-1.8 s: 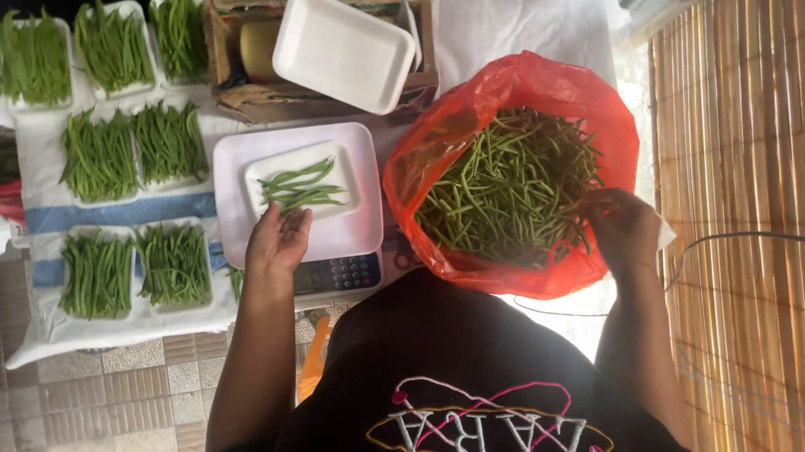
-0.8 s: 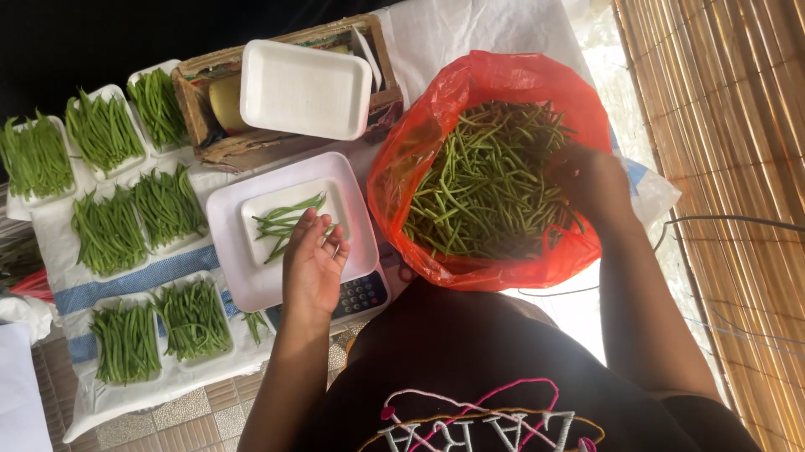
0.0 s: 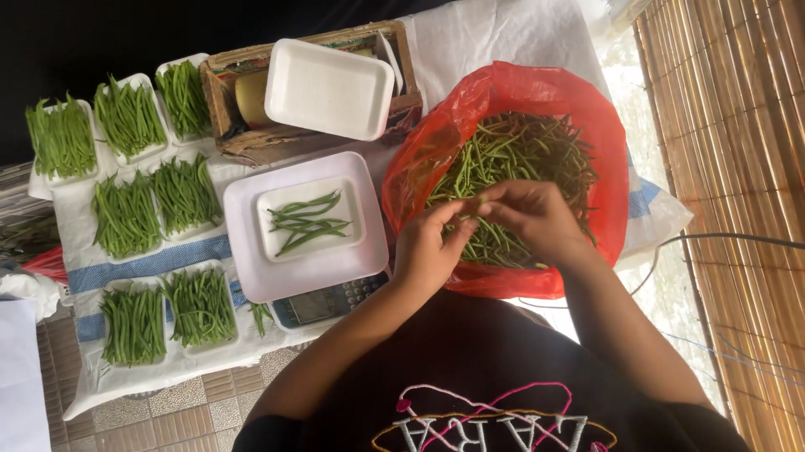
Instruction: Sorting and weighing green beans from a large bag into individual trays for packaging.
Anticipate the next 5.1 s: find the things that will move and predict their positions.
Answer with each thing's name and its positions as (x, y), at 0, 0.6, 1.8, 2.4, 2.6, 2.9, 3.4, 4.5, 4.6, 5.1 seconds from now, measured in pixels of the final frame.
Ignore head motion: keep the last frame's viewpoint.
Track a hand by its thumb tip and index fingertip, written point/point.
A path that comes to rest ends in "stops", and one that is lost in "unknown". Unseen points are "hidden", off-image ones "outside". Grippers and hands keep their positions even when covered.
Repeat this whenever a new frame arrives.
bunch of green beans: (473, 207) (452, 233) (429, 233) (456, 241) (453, 229) (451, 233) (433, 236) (434, 247) (435, 248) (439, 251)
left hand: (474, 221)/(471, 200) (446, 218)/(452, 202) (424, 221)/(423, 202) (452, 225)/(455, 209) (441, 219)/(442, 201) (442, 221)/(442, 201) (415, 220)/(415, 208) (417, 229)/(416, 218) (418, 230)/(416, 218) (423, 234)/(422, 222)
right hand: (476, 203)/(474, 196) (530, 165)/(537, 159) (578, 223)/(585, 222) (533, 241)/(529, 224) (505, 255)/(500, 239) (490, 260)/(484, 246) (619, 172)/(611, 162) (553, 213)/(557, 209) (533, 226)/(546, 226) (539, 221)/(542, 217)

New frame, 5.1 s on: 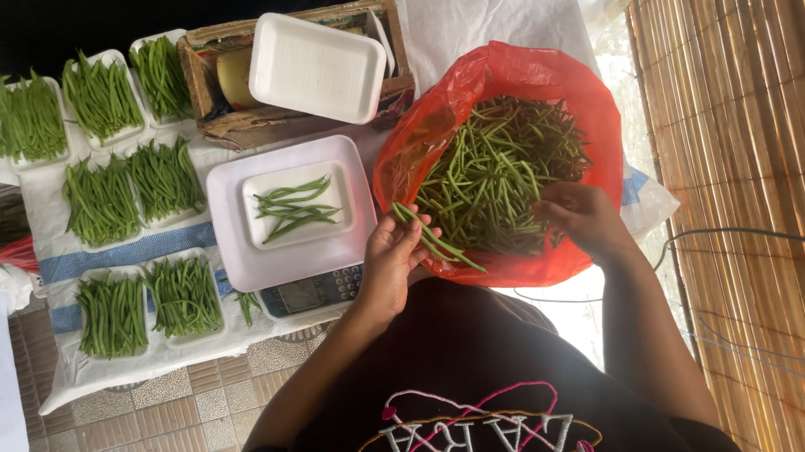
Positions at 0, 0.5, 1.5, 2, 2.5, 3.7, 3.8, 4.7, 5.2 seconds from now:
bunch of green beans: (433, 237) (455, 223) (288, 233) (282, 222) (298, 213) (298, 213) (298, 213) hidden hidden
left hand: (417, 220)/(415, 208) (451, 215)/(450, 198) (293, 235)/(289, 225) (261, 302)/(255, 295) (305, 254)/(298, 245) (505, 226)/(523, 214) (485, 219)/(494, 202) (450, 227)/(450, 210) (438, 233)/(438, 218)
right hand: (534, 207)/(537, 203) (484, 242)/(478, 235) (327, 230)/(324, 220) (301, 215)/(292, 202) (461, 189)/(454, 179) (581, 188)/(573, 188) (583, 180)/(574, 175) (550, 205)/(539, 189) (542, 180)/(536, 171)

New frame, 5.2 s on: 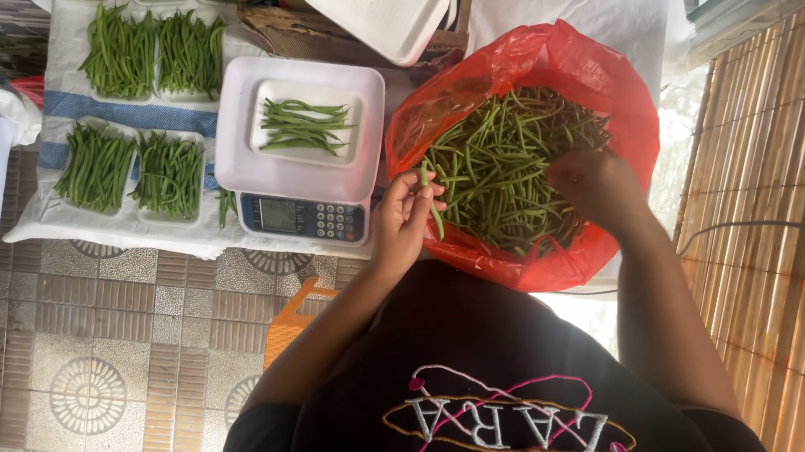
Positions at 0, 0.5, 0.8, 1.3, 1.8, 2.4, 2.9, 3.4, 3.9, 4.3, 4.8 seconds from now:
bunch of green beans: (430, 200) (455, 206) (477, 199) (449, 188) (444, 199) (458, 191) (437, 210) (449, 211) (470, 223) (466, 226) (449, 215)
left hand: (428, 187)/(434, 174) (453, 189)/(461, 179) (478, 180)/(481, 171) (452, 183)/(460, 167) (437, 186)/(441, 177) (466, 195)/(470, 184) (428, 190)/(435, 184) (440, 190)/(446, 184) (473, 199)/(476, 194) (470, 213)/(471, 206) (443, 195)/(449, 191)
right hand: (554, 183)/(551, 173) (532, 187)/(524, 183) (513, 210)/(507, 203) (513, 219)/(510, 208) (495, 145)/(499, 142) (465, 206)/(464, 197) (538, 151)/(529, 139) (509, 191)/(510, 187) (528, 201)/(526, 197) (463, 222)/(466, 213) (541, 167)/(543, 155)

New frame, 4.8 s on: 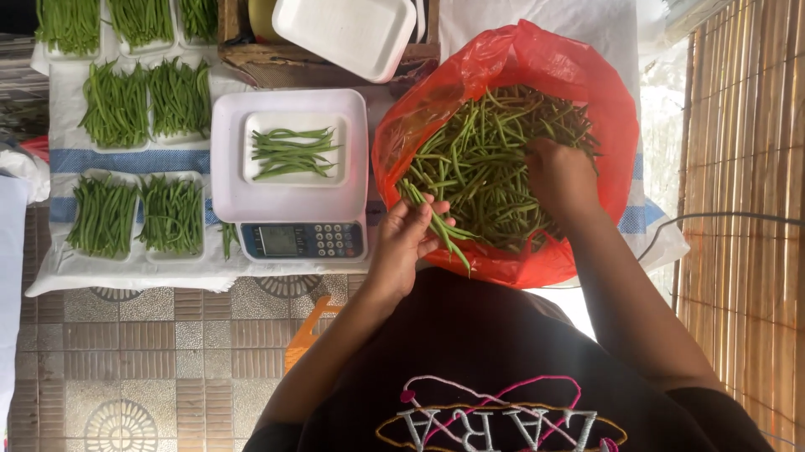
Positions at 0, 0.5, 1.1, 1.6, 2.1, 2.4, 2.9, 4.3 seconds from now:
bunch of green beans: (436, 223) (438, 220) (461, 213) (359, 204) (281, 151) (269, 154) (287, 150) (287, 150)
left hand: (428, 205)/(434, 200) (432, 204)/(437, 197) (460, 204)/(464, 196) (365, 198)/(368, 187) (291, 210)/(289, 199) (229, 227)/(232, 216) (349, 218)/(350, 204) (430, 254)/(440, 244)
right hand: (524, 164)/(525, 152) (539, 171)/(524, 148) (463, 208)/(469, 195) (377, 221)/(368, 196) (308, 157)/(312, 153) (289, 148)/(287, 131) (477, 163)/(468, 148) (496, 169)/(492, 161)

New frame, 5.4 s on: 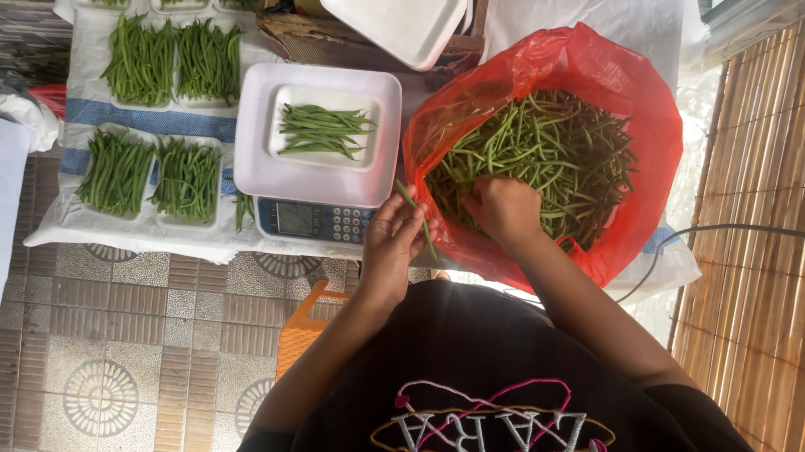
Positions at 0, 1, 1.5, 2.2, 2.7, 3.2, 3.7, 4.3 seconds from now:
bunch of green beans: (419, 218) (467, 222) (452, 210) (498, 206) (503, 205) (467, 196) (471, 202) (465, 194)
left hand: (420, 209)/(415, 188) (479, 216)/(475, 195) (454, 202)/(448, 185) (503, 197)/(501, 180) (508, 194)/(508, 186) (464, 180)/(469, 170) (470, 190)/(473, 178) (477, 192)/(481, 178)
right hand: (470, 196)/(483, 198) (471, 240)/(467, 242) (571, 188)/(568, 159) (540, 193)/(540, 187) (507, 210)/(511, 199) (591, 147)/(593, 136) (546, 184)/(544, 178) (489, 216)/(487, 192)

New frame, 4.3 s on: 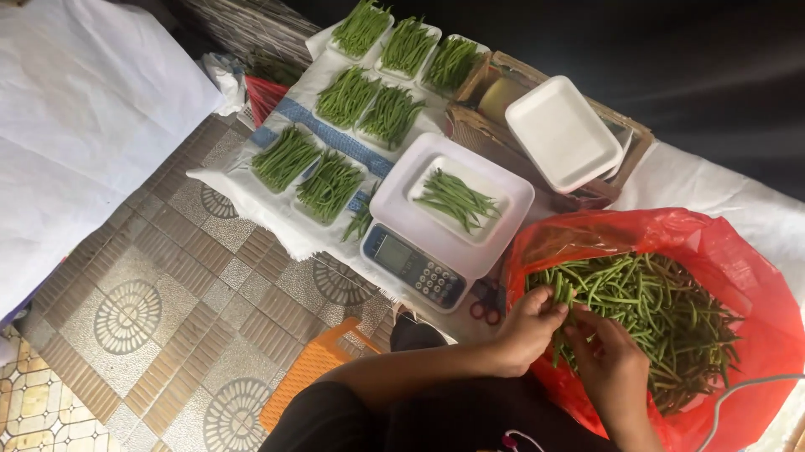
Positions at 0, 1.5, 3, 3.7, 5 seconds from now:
bunch of green beans: (561, 301) (454, 200) (458, 204) hidden hidden
single green bean: hidden hidden (570, 304) (449, 205) hidden
left hand: (568, 306)/(576, 296) (437, 193)/(441, 196) (571, 300)/(578, 296) (441, 199)/(431, 196) (441, 243)/(448, 241)
right hand: (570, 332)/(577, 310) (670, 356)/(675, 347) (586, 332)/(594, 330) (663, 393)/(657, 380) (627, 381)/(623, 369)

